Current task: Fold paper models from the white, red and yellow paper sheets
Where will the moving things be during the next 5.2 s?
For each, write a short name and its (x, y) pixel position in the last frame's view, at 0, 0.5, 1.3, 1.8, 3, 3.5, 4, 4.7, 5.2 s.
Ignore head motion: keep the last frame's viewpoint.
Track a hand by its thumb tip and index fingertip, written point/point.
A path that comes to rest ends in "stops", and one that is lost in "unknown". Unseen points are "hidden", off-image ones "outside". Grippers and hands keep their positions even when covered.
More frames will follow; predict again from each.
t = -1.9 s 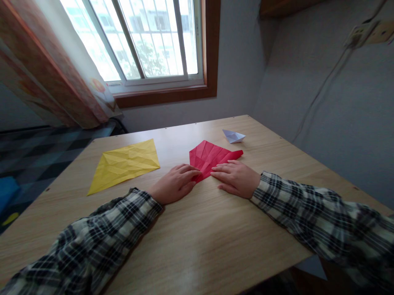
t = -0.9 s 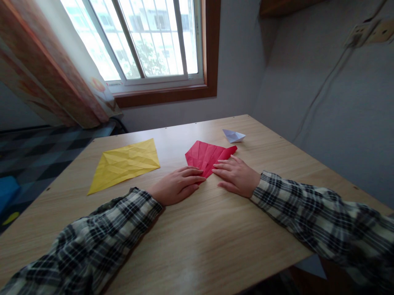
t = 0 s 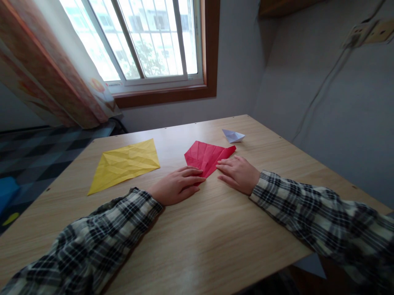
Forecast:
red paper sheet: (206, 157) (206, 158) (205, 158) (204, 158) (199, 160) (194, 160) (192, 162) stops
right hand: (218, 175)/(215, 168) (222, 166)/(222, 165) (227, 158)/(228, 159) (228, 158)/(228, 151) (218, 182)/(210, 172) (217, 193)/(206, 181) (220, 183)/(216, 179) (222, 175)/(217, 175) (221, 180)/(218, 176)

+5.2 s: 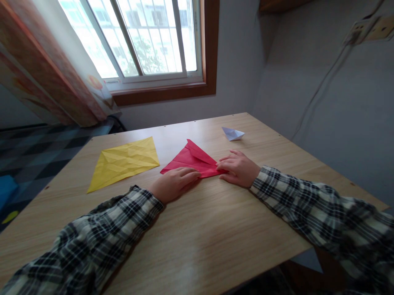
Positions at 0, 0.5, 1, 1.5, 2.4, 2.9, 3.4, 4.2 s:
left hand: (199, 182)/(203, 177) (200, 184)/(203, 178) (199, 183)/(205, 179) (197, 177)/(197, 175) (190, 170)/(193, 161) (194, 174)/(202, 167) (197, 179)/(208, 172) (196, 179)/(206, 174)
right hand: (220, 177)/(217, 173) (221, 172)/(218, 174) (221, 171)/(218, 172) (220, 171)/(220, 172) (224, 170)/(220, 171) (223, 171)/(220, 173) (222, 172)/(219, 173) (221, 180)/(216, 181)

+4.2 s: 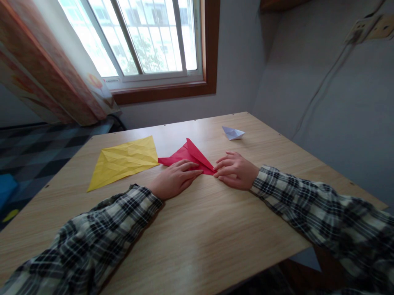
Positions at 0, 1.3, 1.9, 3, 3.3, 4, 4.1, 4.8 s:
red paper sheet: (190, 158) (190, 159) (189, 158) (191, 157) (193, 157) (202, 160) stops
left hand: (195, 178)/(206, 173) (196, 178)/(205, 173) (196, 178)/(205, 173) (195, 178)/(205, 174) (196, 178)/(203, 175) (200, 182)/(205, 178) (202, 182)/(205, 179) (206, 187)/(201, 179)
right hand: (220, 179)/(216, 180) (222, 172)/(222, 177) (223, 176)/(223, 182) (220, 179)/(210, 174) (220, 182)/(211, 178) (220, 189)/(211, 185) stops

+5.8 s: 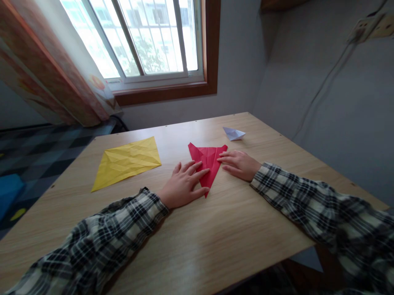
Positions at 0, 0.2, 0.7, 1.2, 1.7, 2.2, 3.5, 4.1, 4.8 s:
left hand: (209, 189)/(210, 170) (209, 190)/(210, 171) (210, 190)/(210, 171) (208, 187)/(210, 175) (198, 173)/(195, 164) (196, 173)/(198, 158) (203, 180)/(205, 174) (205, 188)/(207, 180) (202, 179)/(205, 177)
right hand: (222, 167)/(217, 161) (224, 161)/(220, 156) (218, 178)/(208, 166) (217, 183)/(207, 177) (218, 181)/(210, 178) (218, 181)/(209, 177) (225, 174)/(215, 173) (221, 174)/(215, 172) (221, 172)/(219, 173)

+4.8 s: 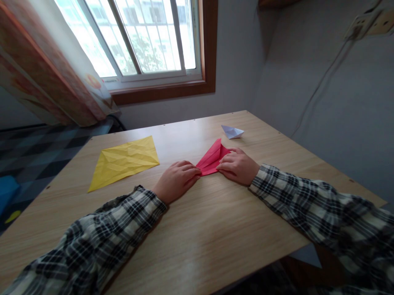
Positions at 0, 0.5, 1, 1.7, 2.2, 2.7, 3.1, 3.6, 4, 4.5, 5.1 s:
left hand: (200, 178)/(203, 175) (200, 178)/(205, 173) (196, 173)/(200, 170) (193, 170)/(198, 165) (192, 168)/(199, 164) (192, 169)/(199, 165) (192, 170)/(200, 167) (193, 171)/(204, 167) (195, 176)/(207, 170) (199, 186)/(210, 174) (199, 189)/(211, 173)
right hand: (219, 171)/(217, 172) (220, 168)/(218, 170) (219, 171)/(212, 168) (217, 178)/(206, 174) (218, 180)/(207, 169) (218, 179)/(208, 169) (217, 179)/(208, 169) (217, 179)/(209, 169) (217, 175)/(211, 168) (217, 174)/(211, 166) (216, 187)/(207, 177)

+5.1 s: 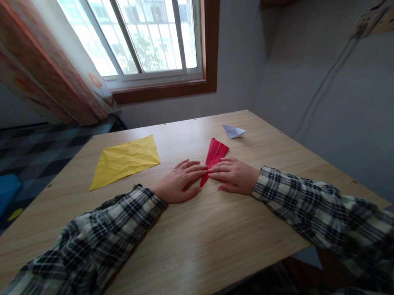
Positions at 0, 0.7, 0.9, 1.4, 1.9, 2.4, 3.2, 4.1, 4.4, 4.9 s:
red paper sheet: (213, 159) (213, 160) (213, 160) (213, 161) (217, 167) (217, 168) (219, 166) (218, 162) (219, 161) (218, 164)
left hand: (200, 189)/(211, 173) (200, 190)/(211, 174) (200, 189)/(211, 174) (199, 190)/(210, 174) (197, 190)/(214, 177) (195, 191)/(213, 178) (196, 192)/(214, 179) (195, 183)/(209, 177) (193, 179)/(203, 177) (194, 178)/(202, 173)
right hand: (217, 187)/(207, 177) (220, 167)/(217, 165) (222, 162)/(219, 163) (225, 156)/(223, 155) (219, 178)/(210, 170) (222, 163)/(216, 158) (226, 155)/(223, 148) (222, 168)/(220, 169) (224, 163)/(223, 164) (225, 162)/(226, 164)

